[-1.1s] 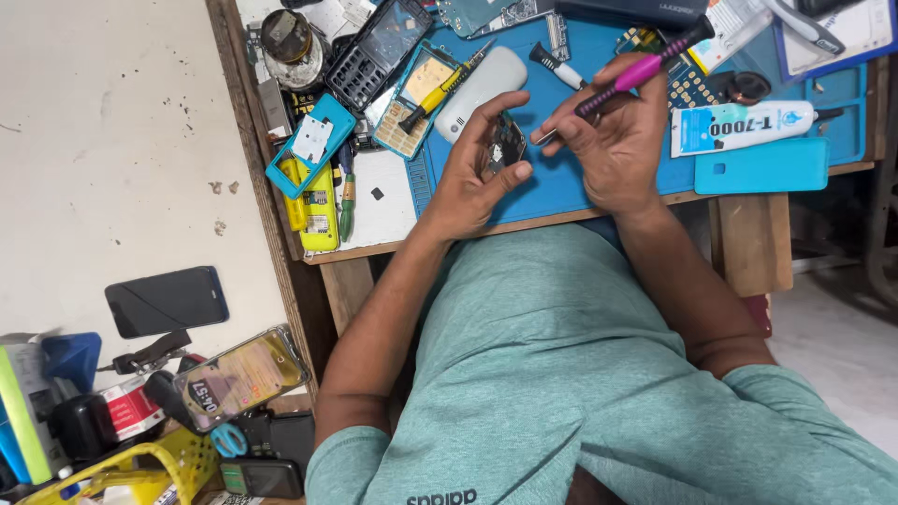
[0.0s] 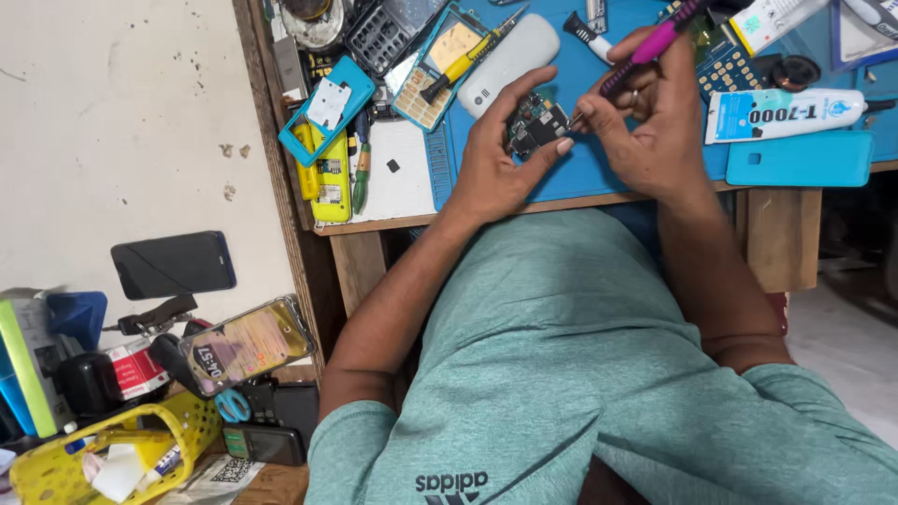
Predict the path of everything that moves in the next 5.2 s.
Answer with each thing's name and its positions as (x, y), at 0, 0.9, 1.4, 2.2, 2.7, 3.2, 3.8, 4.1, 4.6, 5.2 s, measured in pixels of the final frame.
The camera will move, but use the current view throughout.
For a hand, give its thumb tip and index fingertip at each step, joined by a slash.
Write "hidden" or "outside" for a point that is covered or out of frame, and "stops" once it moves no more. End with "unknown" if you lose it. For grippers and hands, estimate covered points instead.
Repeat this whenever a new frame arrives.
small phone circuit board: (537, 125) (529, 126) (528, 126) (525, 126) (527, 124) (525, 119) (517, 122) stops
pink and black screwdriver: (644, 56) (632, 62) (634, 67) (629, 69) (630, 68) (658, 67) (630, 120) (622, 120) (611, 116) (608, 107)
left hand: (568, 147)/(551, 73) (565, 146)/(552, 84) (562, 147)/(551, 81) (561, 147)/(548, 89) (563, 147)/(548, 75) (553, 144)/(537, 77) (543, 127)/(534, 99) (530, 118)/(527, 101) (527, 116)/(520, 102) (529, 120)/(521, 108)
right hand: (588, 96)/(624, 62) (581, 94)/(593, 79) (573, 96)/(595, 82) (574, 101)/(589, 90) (580, 95)/(594, 82) (587, 93)/(610, 79) (559, 115)/(601, 97) (552, 115)/(594, 101) (550, 113)/(589, 97) (553, 112)/(584, 95)

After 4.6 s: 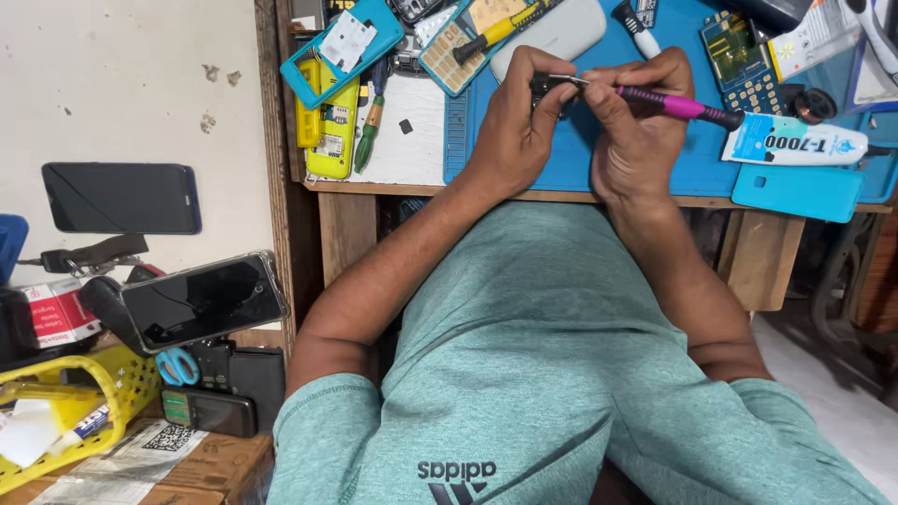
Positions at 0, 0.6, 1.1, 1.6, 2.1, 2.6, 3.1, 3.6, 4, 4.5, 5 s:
small phone circuit board: (550, 90) (550, 91) (550, 91) (555, 93) (555, 97) (556, 96) (558, 96) (555, 107) (557, 108) (560, 107) (576, 71)
pink and black screwdriver: (655, 101) (655, 91) (659, 91) (667, 86) (669, 85) (672, 82) (676, 117) (673, 135) (686, 121) (679, 135) (689, 95)
left hand: (568, 86)/(562, 70) (572, 90)/(564, 76) (576, 93)/(567, 75) (580, 97)/(574, 80) (582, 104)/(577, 84) (584, 101)/(582, 84) (590, 109)/(574, 71) (588, 123)/(571, 95) (600, 127)/(575, 100) (591, 120)/(572, 91) (604, 88)/(592, 50)
right hand: (593, 87)/(635, 77) (598, 86)/(631, 74) (605, 87)/(636, 75) (608, 90)/(639, 75) (606, 94)/(638, 81) (607, 93)/(639, 77) (601, 94)/(644, 87) (587, 122)/(628, 111) (593, 120)/(633, 106) (603, 111)/(642, 104) (608, 65)/(649, 64)

